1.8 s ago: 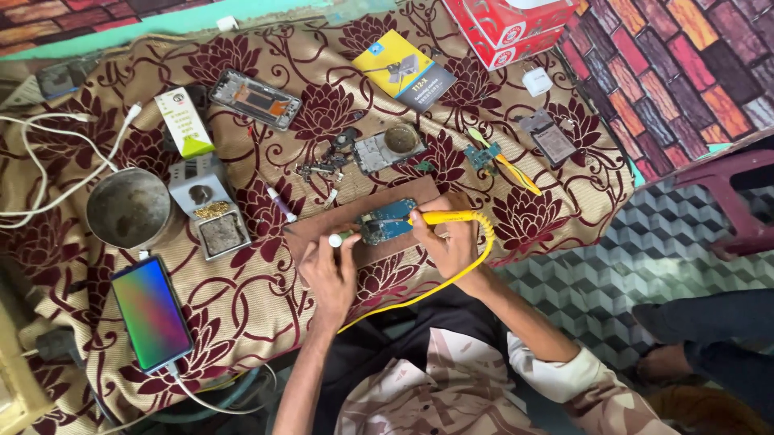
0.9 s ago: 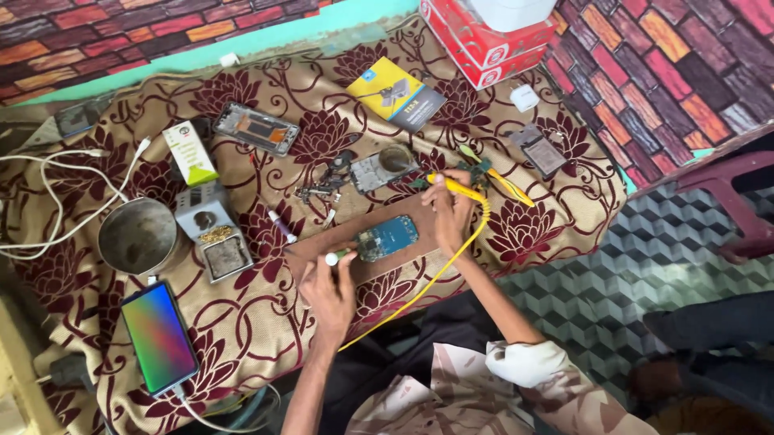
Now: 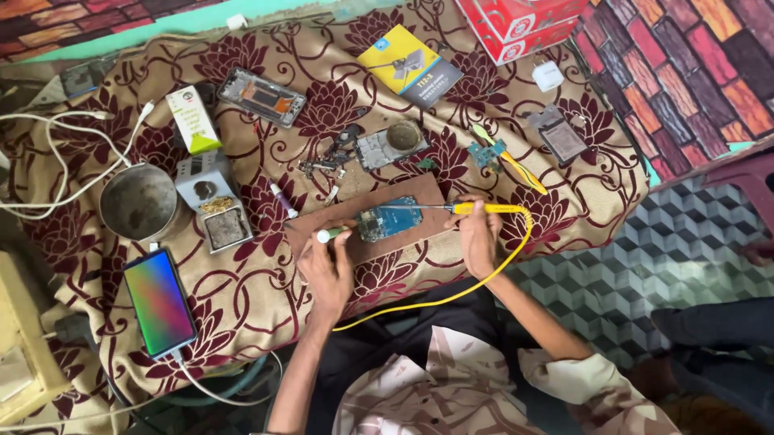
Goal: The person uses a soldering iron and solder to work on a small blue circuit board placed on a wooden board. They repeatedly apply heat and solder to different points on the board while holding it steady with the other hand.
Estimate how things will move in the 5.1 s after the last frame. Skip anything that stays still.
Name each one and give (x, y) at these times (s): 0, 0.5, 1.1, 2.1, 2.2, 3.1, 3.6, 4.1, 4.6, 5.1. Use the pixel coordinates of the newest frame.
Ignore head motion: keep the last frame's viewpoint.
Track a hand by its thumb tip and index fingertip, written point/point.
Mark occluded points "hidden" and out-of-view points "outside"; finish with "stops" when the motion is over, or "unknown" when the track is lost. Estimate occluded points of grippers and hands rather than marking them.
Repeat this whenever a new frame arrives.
yellow soldering iron: (467, 208) (459, 214) (458, 218) (411, 177) (405, 171) (385, 176) (406, 215) (437, 207) (462, 162) (461, 159)
green screwdriver with white cap: (330, 233) (331, 235) (336, 234) (346, 230) (346, 229) (346, 232) (349, 233) (349, 227) (343, 230) (342, 229)
left hand: (339, 231)/(342, 225) (340, 231)/(341, 227) (345, 230)/(344, 228) (352, 229)/(353, 227) (352, 228)/(353, 228) (351, 230)/(353, 230) (354, 231)/(356, 232) (355, 225)/(356, 228) (348, 228)/(352, 226) (348, 226)/(352, 224)
right hand: (481, 204)/(461, 203) (464, 210)/(447, 209) (458, 213)/(447, 212) (388, 189)/(417, 188) (384, 183)/(404, 174) (370, 188)/(380, 168) (384, 205)/(408, 218) (422, 199)/(433, 215) (452, 155)/(452, 156) (454, 166)/(458, 151)

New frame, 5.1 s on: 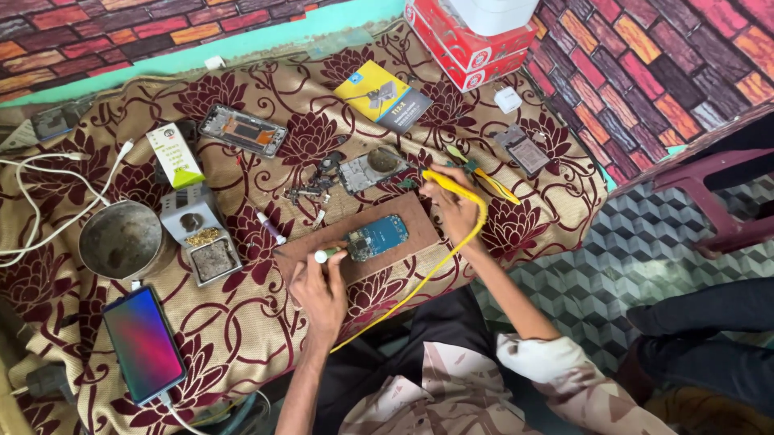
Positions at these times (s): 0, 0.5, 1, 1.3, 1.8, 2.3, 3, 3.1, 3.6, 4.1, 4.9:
yellow soldering iron: (438, 179) (449, 223) (440, 229) (438, 231) (434, 235) (435, 232) (434, 232) (434, 232) (439, 232) (396, 221) (363, 191)
right hand: (432, 186)/(434, 172) (456, 219)/(442, 222) (443, 222)/(430, 224) (441, 225)/(429, 226) (432, 229)/(423, 230) (440, 225)/(427, 226) (442, 226)/(428, 229) (441, 226)/(428, 230) (437, 224)/(432, 225) (377, 223)/(398, 225) (351, 209)/(367, 207)

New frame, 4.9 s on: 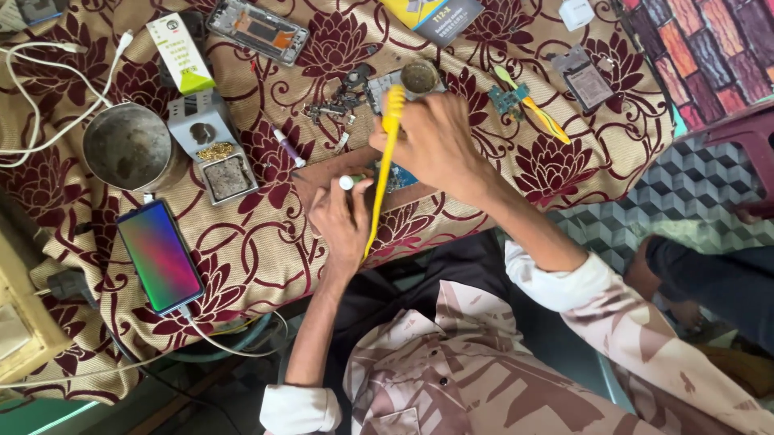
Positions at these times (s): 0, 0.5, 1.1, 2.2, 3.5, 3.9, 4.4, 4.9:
yellow soldering iron: (392, 115) (377, 109) (513, 120) (493, 108) (475, 174) stops
right hand: (377, 135)/(395, 134) (361, 134)/(390, 136) (533, 107)/(513, 126) (499, 110)/(489, 104) (491, 170)/(469, 168) (488, 172)/(468, 172) (492, 173)/(469, 169) (485, 173)/(468, 170)

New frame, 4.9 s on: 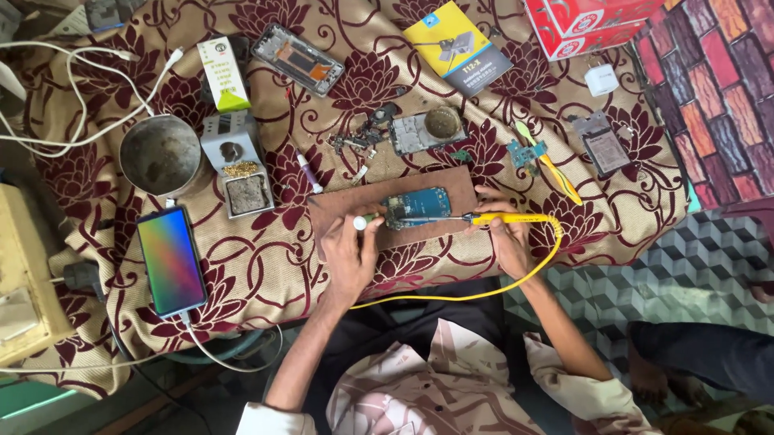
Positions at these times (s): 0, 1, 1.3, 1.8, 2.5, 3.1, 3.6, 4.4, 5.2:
yellow soldering iron: (484, 219) (486, 207) (468, 207) (448, 214) (428, 170) (424, 163) (422, 166) (428, 160) (415, 195)
green screwdriver with white cap: (366, 220) (373, 214) (379, 213) (376, 213) (363, 211) (363, 211) (361, 213) (354, 210) (354, 210)
right hand: (495, 219)/(479, 212) (484, 200)/(485, 205) (454, 200)/(472, 208) (423, 202)/(449, 218) (404, 181)/(417, 172) (397, 160)/(410, 169) (393, 175)/(399, 170) (407, 175)/(411, 173) (391, 199)/(416, 199)

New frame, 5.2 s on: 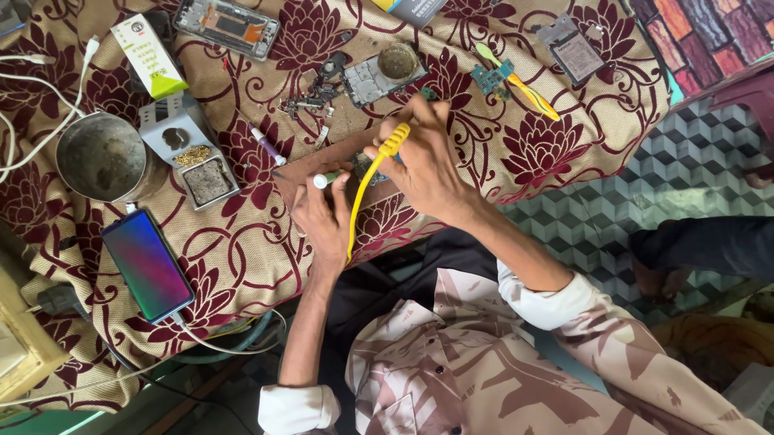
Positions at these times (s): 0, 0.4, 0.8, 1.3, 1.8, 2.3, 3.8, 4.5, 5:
yellow soldering iron: (385, 147) (407, 129) (431, 151) (478, 81) (462, 73) (462, 85) (459, 161) (458, 160) (470, 147)
green screwdriver with white cap: (328, 178) (331, 177) (333, 176) (332, 177) (334, 177) (332, 177) (334, 192) stops
left hand: (341, 174)/(338, 170) (342, 172)/(340, 169) (339, 175)/(342, 171) (338, 174)/(342, 168) (341, 176)/(346, 172) (338, 175)/(342, 172) (344, 184)/(342, 185) (342, 185)/(341, 187) (342, 184)/(340, 180)
right hand: (361, 156)/(387, 151) (375, 136)/(395, 138) (411, 147)/(425, 162) (486, 79)/(479, 76) (461, 72)/(458, 75) (469, 79)/(460, 84) (473, 150)/(463, 154) (467, 151)/(461, 159) (488, 141)/(474, 139)

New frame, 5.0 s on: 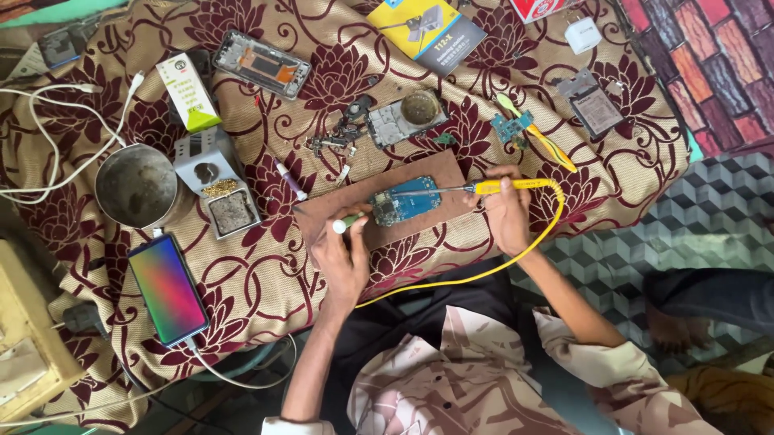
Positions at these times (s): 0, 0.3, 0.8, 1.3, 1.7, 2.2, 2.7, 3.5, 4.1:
yellow soldering iron: (486, 187) (492, 185) (475, 194) (473, 195) (474, 195) (478, 197) (455, 203) (386, 146) (403, 141)
green screwdriver with white cap: (347, 222) (348, 221) (349, 219) (352, 216) (350, 218) (352, 221) (340, 220) (333, 192) (340, 189)
left hand: (358, 217)/(356, 213) (360, 216)/(357, 213) (360, 215)/(359, 213) (362, 213)/(359, 212) (359, 214)/(359, 212) (363, 217)/(361, 215) (350, 217)/(352, 210) (342, 195)/(342, 187) (347, 194)/(344, 189)
right hand: (504, 183)/(490, 179) (512, 178)/(494, 179) (490, 187)/(478, 188) (488, 188)/(474, 191) (487, 187)/(474, 191) (492, 191)/(478, 195) (461, 199)/(466, 205) (372, 171)/(391, 155) (390, 159)/(401, 155)

